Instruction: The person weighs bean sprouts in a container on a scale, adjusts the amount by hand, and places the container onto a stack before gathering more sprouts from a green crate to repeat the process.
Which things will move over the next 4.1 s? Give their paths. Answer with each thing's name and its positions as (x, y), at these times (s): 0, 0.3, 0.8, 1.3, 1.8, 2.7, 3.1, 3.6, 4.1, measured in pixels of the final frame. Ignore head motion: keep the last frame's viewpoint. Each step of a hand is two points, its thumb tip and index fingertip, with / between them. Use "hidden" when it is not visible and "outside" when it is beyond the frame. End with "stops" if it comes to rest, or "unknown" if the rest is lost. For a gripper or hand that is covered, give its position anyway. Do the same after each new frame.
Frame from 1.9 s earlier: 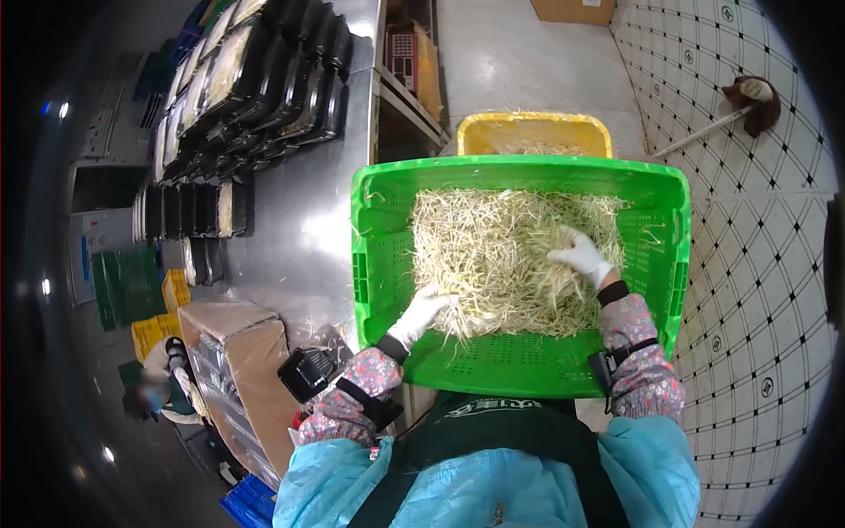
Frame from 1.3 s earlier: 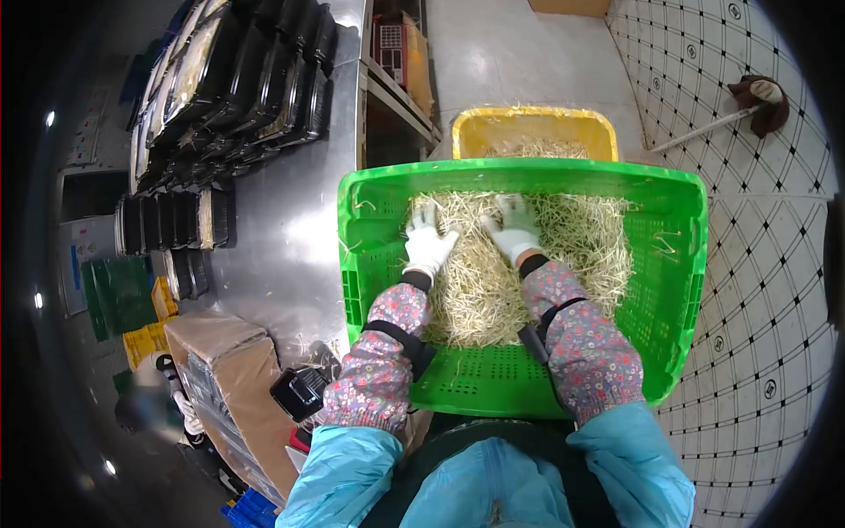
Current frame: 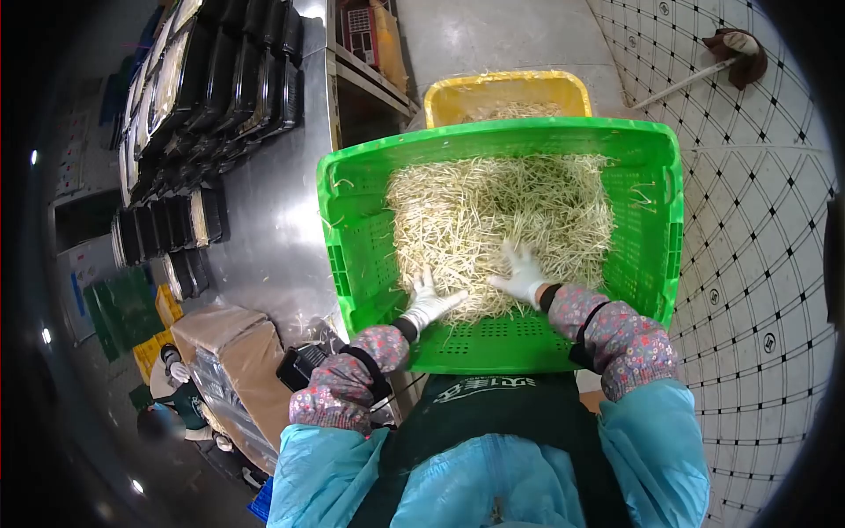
left hand: (464, 295)/(421, 264) (462, 283)/(452, 269) (421, 264)/(407, 255) (429, 258)/(446, 262) (459, 220)/(442, 191) (428, 301)/(425, 271) (424, 296)/(419, 258) (272, 386)/(259, 387) (300, 387)/(303, 388)
right hand: (495, 280)/(510, 239) (476, 299)/(485, 269) (509, 263)/(519, 246) (443, 245)/(453, 213) (465, 208)/(478, 179) (508, 228)/(506, 208) (482, 213)/(499, 180) (456, 289)/(460, 222) (475, 254)/(467, 220)

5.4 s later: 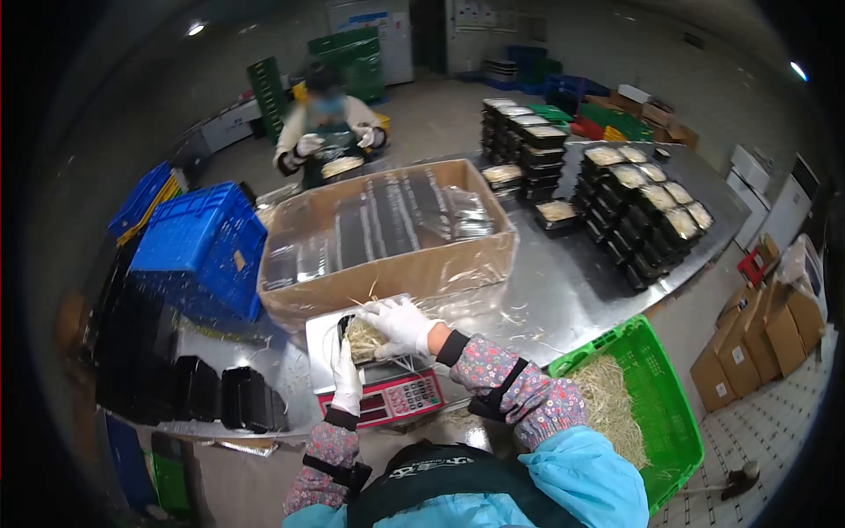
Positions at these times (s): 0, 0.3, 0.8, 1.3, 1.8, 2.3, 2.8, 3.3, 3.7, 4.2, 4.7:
black plastic tray: (366, 339) (366, 335) (368, 333) (369, 331) (368, 335) (370, 334) (369, 335) (367, 333) (347, 358) (331, 367) (377, 317)
handful of bean sprouts: (366, 338) (355, 331) (376, 328) (378, 326) (363, 336) (372, 336) (371, 330) (371, 330) (355, 352) (338, 361) (385, 317)
left hand: (348, 340)/(351, 327) (334, 342)/(323, 330) (382, 345)/(366, 321) (379, 338)/(363, 314) (340, 343)/(320, 327) (357, 342)/(351, 329) (358, 342)/(352, 326) (380, 347)/(357, 321) (360, 366)/(343, 344) (341, 378)/(327, 351) (378, 331)/(367, 304)
right hand: (381, 352)/(361, 313) (355, 349)/(344, 325) (401, 339)/(384, 301) (407, 296)/(406, 293) (369, 321)/(364, 299) (365, 331)/(358, 327) (383, 345)/(377, 349) (377, 312)/(373, 301) (345, 318)/(342, 309) (370, 316)/(371, 311) (421, 373)/(425, 348)

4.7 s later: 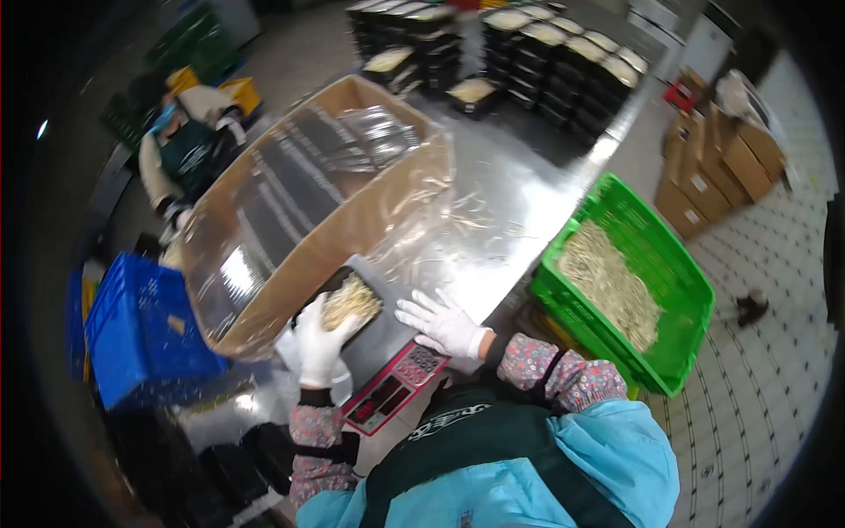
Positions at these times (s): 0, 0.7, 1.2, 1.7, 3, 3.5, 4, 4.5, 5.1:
handful of bean sprouts: (350, 302) (335, 318) stops
left hand: (352, 321)/(322, 298) (577, 270)/(576, 249) (595, 277)/(596, 265) (596, 252)/(608, 228) (605, 254)/(614, 238) (601, 270)/(594, 270) (584, 299)/(600, 280) (584, 297)/(594, 265) (583, 278)/(593, 267)
right hand: (420, 338)/(409, 309) (625, 256)/(638, 241) (594, 250)/(602, 241) (610, 255)/(617, 242) (620, 266)/(625, 255) (626, 298)/(615, 289) (612, 324)/(614, 289) (610, 306)/(610, 277) (639, 293)/(642, 280)

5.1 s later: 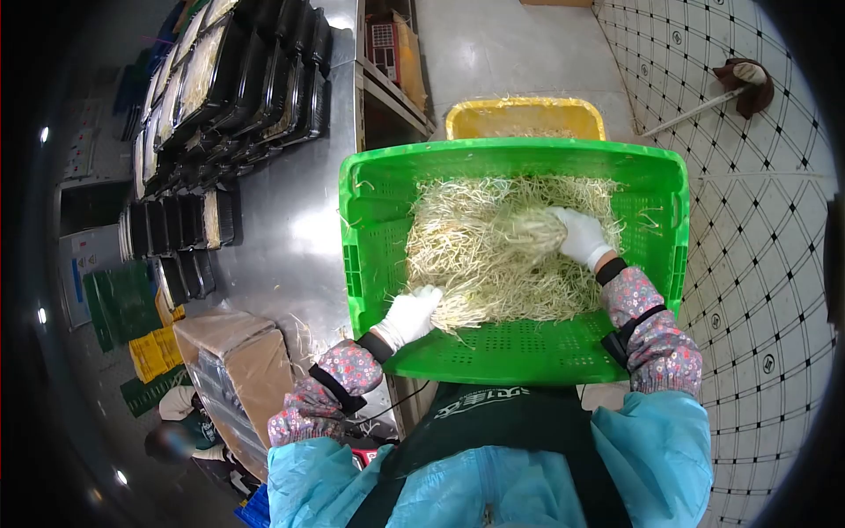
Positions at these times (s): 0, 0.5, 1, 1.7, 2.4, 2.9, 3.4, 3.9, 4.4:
handful of bean sprouts: hidden hidden hidden hidden (464, 225) (325, 265) (299, 327) (282, 374) (272, 409)
left hand: (441, 319)/(444, 293) (467, 290)/(471, 230) (451, 281)/(451, 266) (411, 322)/(406, 300) (394, 461)/(382, 450) (339, 515)/(326, 514) (360, 527)/outside (357, 512)/(351, 513) (351, 526)/(345, 526)
right hand: (547, 240)/(541, 214) (498, 288)/(485, 223) (537, 237)/(538, 229) (458, 293)/(458, 229) (468, 279)/(456, 247) (334, 363)/(307, 332) (327, 406)/(297, 407) (329, 421)/(304, 423) (289, 449)/(282, 444)

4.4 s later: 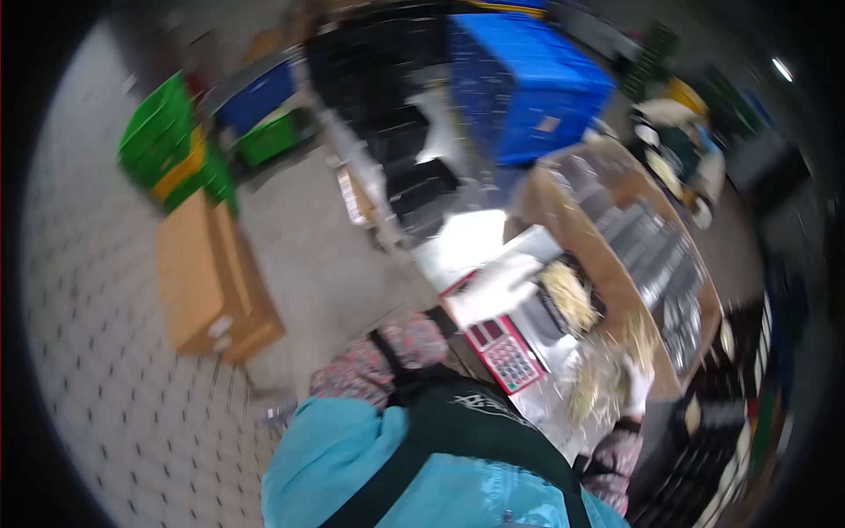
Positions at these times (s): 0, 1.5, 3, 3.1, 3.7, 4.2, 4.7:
handful of bean sprouts: (569, 296) (569, 296) (569, 296) (569, 296) (583, 304) (584, 299) (589, 310)
handful of bean sprouts: (636, 343) (599, 394) stops
left hand: (533, 287)/(537, 270) (541, 220)/(544, 207) (569, 236)/(577, 225) (572, 250)/(580, 237) (594, 317)/(605, 298) (554, 285)/(568, 247) (580, 320)/(598, 294)
right hand: (626, 359)/(631, 348) (630, 335)/(654, 315) (606, 402)/(631, 386) (621, 375)/(650, 361) (621, 308)/(631, 294) (666, 322)/(669, 322) (695, 323)/(698, 327)

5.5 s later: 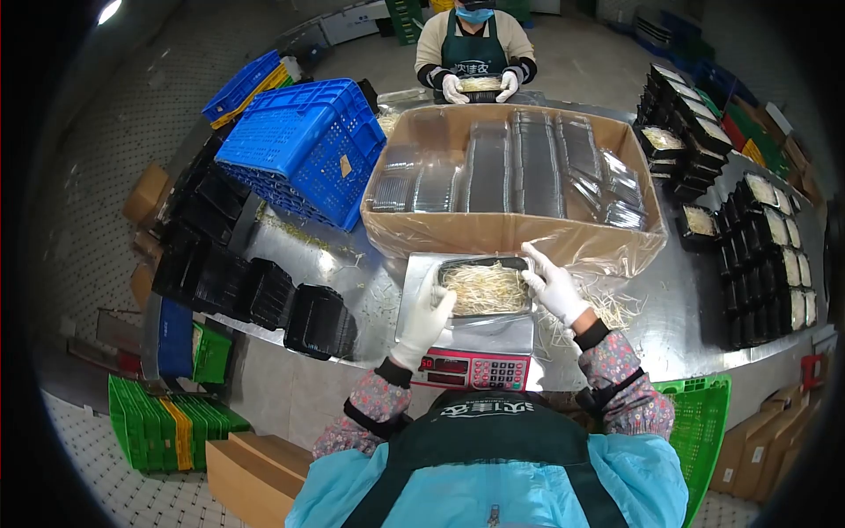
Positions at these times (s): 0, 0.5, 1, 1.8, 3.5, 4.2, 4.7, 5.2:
black plastic tray: (485, 288) (484, 291) (491, 288) (714, 209) (707, 216) stops
black plastic tray: (318, 321) (318, 321) (318, 321) (318, 321) (306, 285) (612, 310) stops
clear plastic lid: (485, 286) (484, 289) (492, 287) (715, 207) (709, 212) stops
handful of bean sprouts: (485, 289) (484, 292) (491, 290) (714, 208) (708, 213) stops
left hand: (452, 298)/(441, 266) (446, 274)/(449, 272) (456, 315)/(457, 307) (481, 274)/(459, 253) (308, 290)/(307, 296) (619, 344)/(640, 328) (655, 433)/(664, 427) (659, 424)/(663, 424)
right hand: (525, 273)/(527, 247) (518, 264)/(518, 265) (530, 309)/(539, 304) (720, 223)/(723, 226) (712, 264)/(709, 257) (701, 510)/(699, 513) (661, 435)/(670, 435) (654, 425)/(661, 418)

